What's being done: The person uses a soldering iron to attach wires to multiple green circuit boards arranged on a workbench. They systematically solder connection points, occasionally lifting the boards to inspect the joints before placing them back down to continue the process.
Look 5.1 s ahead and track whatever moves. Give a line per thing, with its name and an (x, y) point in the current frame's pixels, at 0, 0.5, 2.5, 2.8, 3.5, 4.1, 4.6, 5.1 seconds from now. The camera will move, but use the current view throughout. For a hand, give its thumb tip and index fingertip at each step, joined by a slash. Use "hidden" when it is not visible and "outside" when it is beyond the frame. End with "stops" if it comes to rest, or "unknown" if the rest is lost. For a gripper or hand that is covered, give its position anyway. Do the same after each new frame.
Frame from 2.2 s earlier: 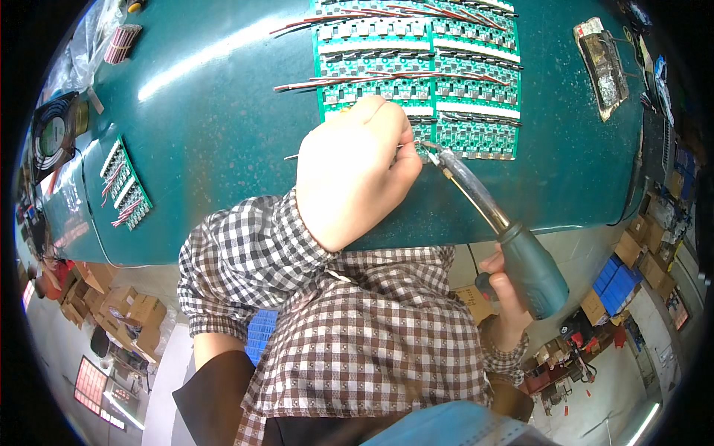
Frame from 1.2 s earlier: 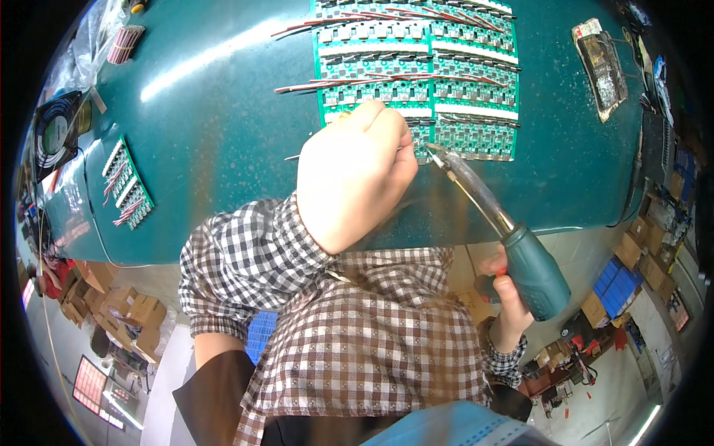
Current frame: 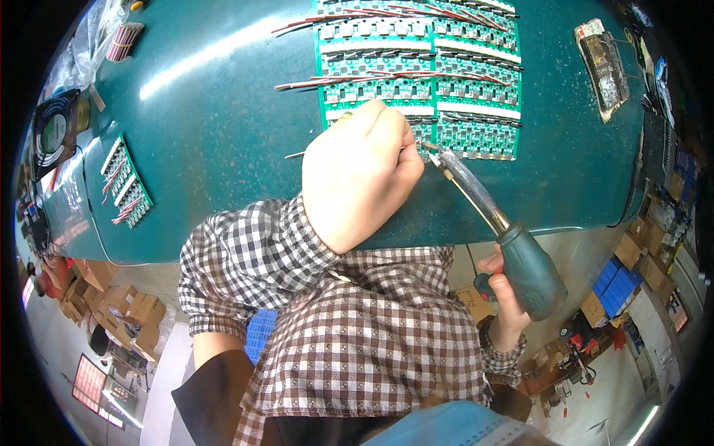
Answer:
teal soldering gun: (519, 251) (524, 253) hidden (521, 252) (555, 246) (590, 226) (599, 209) (595, 214)
short red and black wire: hidden hidden hidden hidden hidden hidden outside (285, 13)
left hand: (399, 143)/(397, 141) (399, 143)/(397, 141) (400, 144)/(398, 142) (400, 143)/(398, 143) (401, 145)/(399, 143) (296, 45)/(280, 17) outside (267, 16)/(254, 15)

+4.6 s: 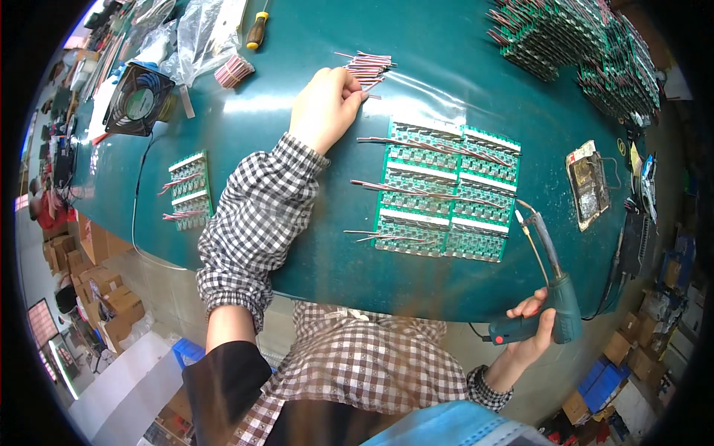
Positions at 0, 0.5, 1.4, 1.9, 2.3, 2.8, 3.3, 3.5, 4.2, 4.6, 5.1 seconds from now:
teal soldering gun: (561, 297) (558, 301) (608, 287) (575, 313) (563, 308) (556, 300) (555, 272) (552, 266) (559, 217) (557, 216) (569, 288)
short red and black wire: (369, 95) (363, 119) (356, 130) (439, 228) (432, 238) (424, 249) (417, 258) (414, 248) (402, 209) (402, 209) (414, 216)
left hand: (358, 95)/(351, 89) (351, 116)/(342, 112) (346, 131)/(346, 128) (437, 225)/(433, 223) (429, 231)/(428, 230) (427, 232)/(426, 227) (405, 257)/(411, 254) (405, 253)/(411, 249) (408, 210)/(409, 205) (410, 209)/(411, 204) (435, 233)/(436, 227)
right hand: (552, 310)/(542, 291) (549, 315)/(538, 294) (599, 281)/(597, 273) (580, 325)/(561, 309) (568, 323)/(546, 305) (560, 315)/(539, 294) (561, 290)/(540, 269) (558, 284)/(535, 262) (567, 231)/(539, 213) (561, 228)/(541, 208) (571, 311)/(549, 282)

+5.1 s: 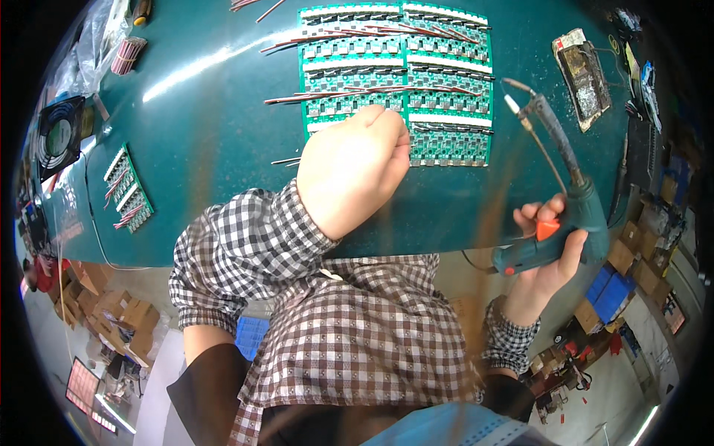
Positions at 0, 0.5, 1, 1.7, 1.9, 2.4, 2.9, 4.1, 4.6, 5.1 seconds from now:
teal soldering gun: (582, 206) (558, 236) (533, 243) (519, 243) stops
short red and black wire: (360, 133) (378, 139) (394, 145) (397, 146) (397, 146) hidden hidden hidden (398, 146) (399, 148)
right hand: (587, 236)/(556, 198) (547, 260)/(528, 226) (516, 269)/(509, 237) (488, 270)/(495, 246) (492, 269)/(495, 239) (480, 271)/(495, 245) (476, 272)/(497, 241) (492, 271)/(498, 239) (486, 277)/(497, 248) (483, 273)/(495, 246)

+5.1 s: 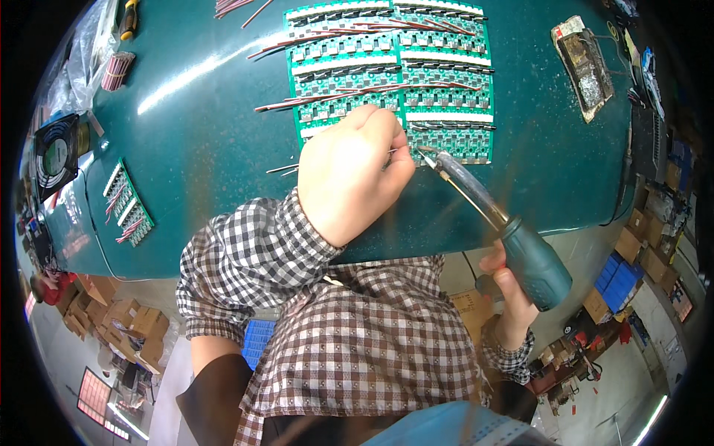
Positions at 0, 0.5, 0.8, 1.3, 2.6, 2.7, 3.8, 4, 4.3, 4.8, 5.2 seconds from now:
right hand: (488, 274)/(501, 245) (495, 271)/(499, 239) (482, 273)/(503, 240) (495, 271)/(500, 239) (496, 272)/(497, 244) (496, 272)/(497, 244) (490, 274)/(499, 245) (480, 275)/(504, 243) (498, 271)/(502, 241) (507, 273)/(506, 243) (493, 279)/(503, 254)

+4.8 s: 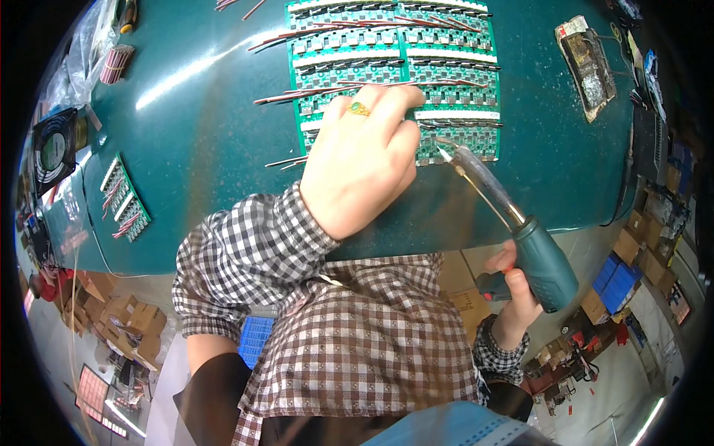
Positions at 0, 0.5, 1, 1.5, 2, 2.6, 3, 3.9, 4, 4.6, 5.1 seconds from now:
teal soldering gun: (534, 246) (530, 254) (522, 255) (519, 257) (523, 257) (518, 257) (521, 257) (519, 259) (519, 259) (520, 264) (557, 244)
right hand: (509, 272)/(509, 242) (495, 278)/(505, 253) (484, 279)/(506, 249) (479, 280)/(504, 251) (482, 281)/(508, 250) (477, 280)/(502, 253) (479, 282)/(509, 248) (481, 279)/(507, 252) (477, 279)/(505, 252) (476, 281)/(496, 266) (539, 268)/(531, 232)

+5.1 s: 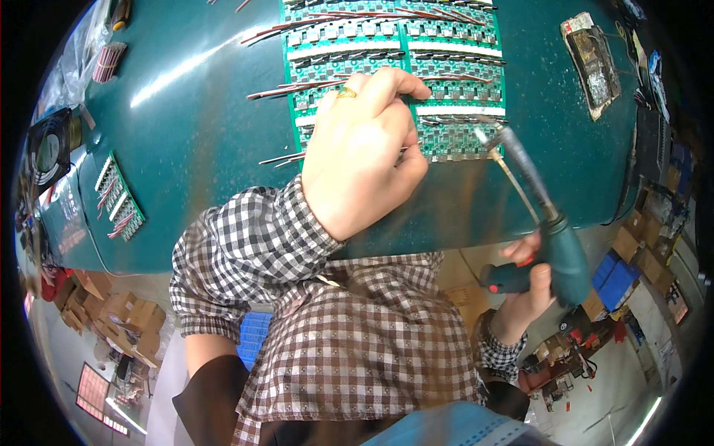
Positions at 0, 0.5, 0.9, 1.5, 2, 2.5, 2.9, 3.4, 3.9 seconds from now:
teal soldering gun: (560, 245) (583, 139) (589, 146) (586, 147) (588, 157) (588, 160) (588, 157) (592, 159) (606, 202)
left hand: (398, 145)/(399, 143) (397, 148)/(399, 143) (397, 103)/(410, 76) unknown
right hand: (542, 270)/(534, 232) (601, 165)/(561, 132) (604, 165)/(570, 135) (594, 156)/(571, 140) (595, 179)/(571, 158) (596, 179)/(573, 153) (595, 179)/(571, 152) (599, 178)/(574, 147) (608, 222)/(594, 189)

